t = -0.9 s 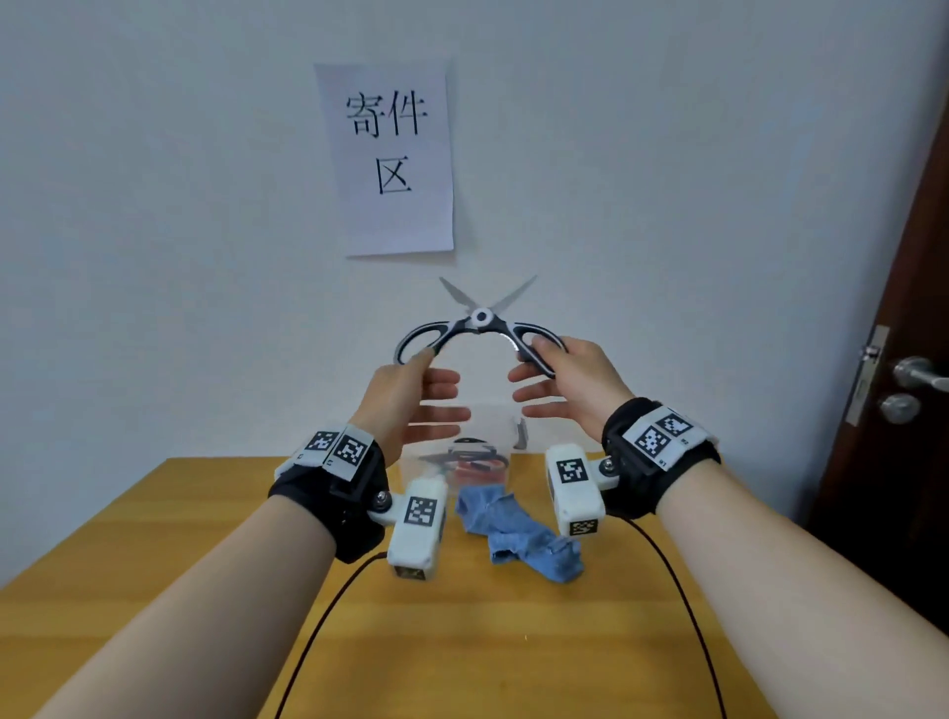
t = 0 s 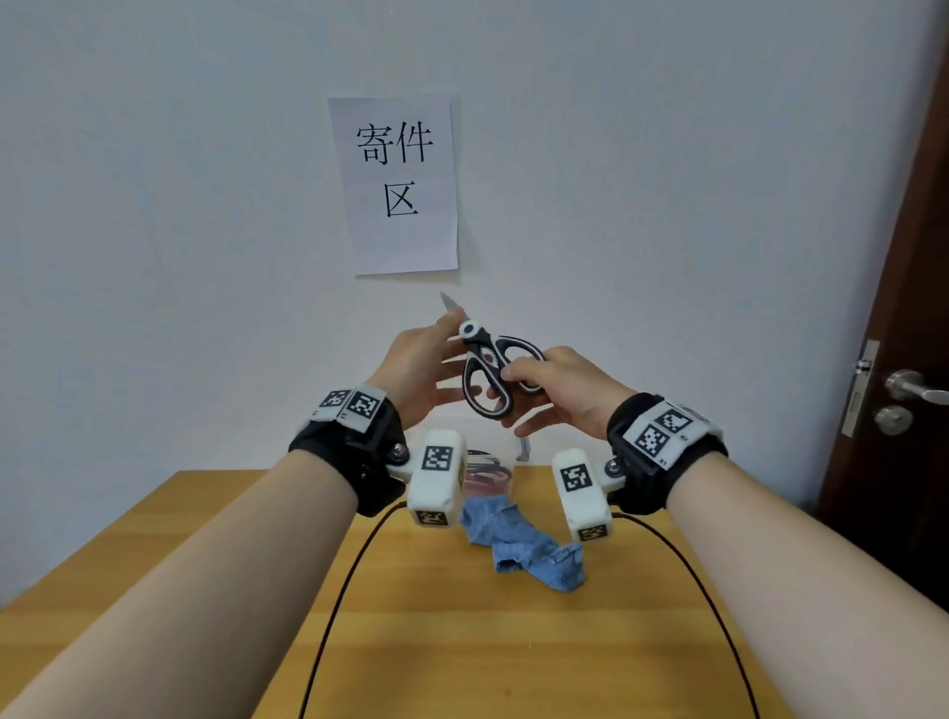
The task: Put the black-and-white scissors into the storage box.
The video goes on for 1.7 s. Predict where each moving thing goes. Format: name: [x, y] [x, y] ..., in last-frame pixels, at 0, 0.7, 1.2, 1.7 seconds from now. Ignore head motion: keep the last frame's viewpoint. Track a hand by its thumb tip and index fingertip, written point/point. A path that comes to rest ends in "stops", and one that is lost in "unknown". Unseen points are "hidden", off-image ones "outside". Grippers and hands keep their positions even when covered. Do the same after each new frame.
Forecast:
black-and-white scissors: [485, 356] [515, 384] [478, 408] [474, 465]
left hand: [463, 310]/[482, 337] [412, 375]/[414, 381] [381, 430]/[384, 430] [442, 481]/[448, 478]
right hand: [503, 373]/[495, 393] [554, 377]/[547, 386] [509, 392]/[511, 410] [520, 474]/[525, 482]

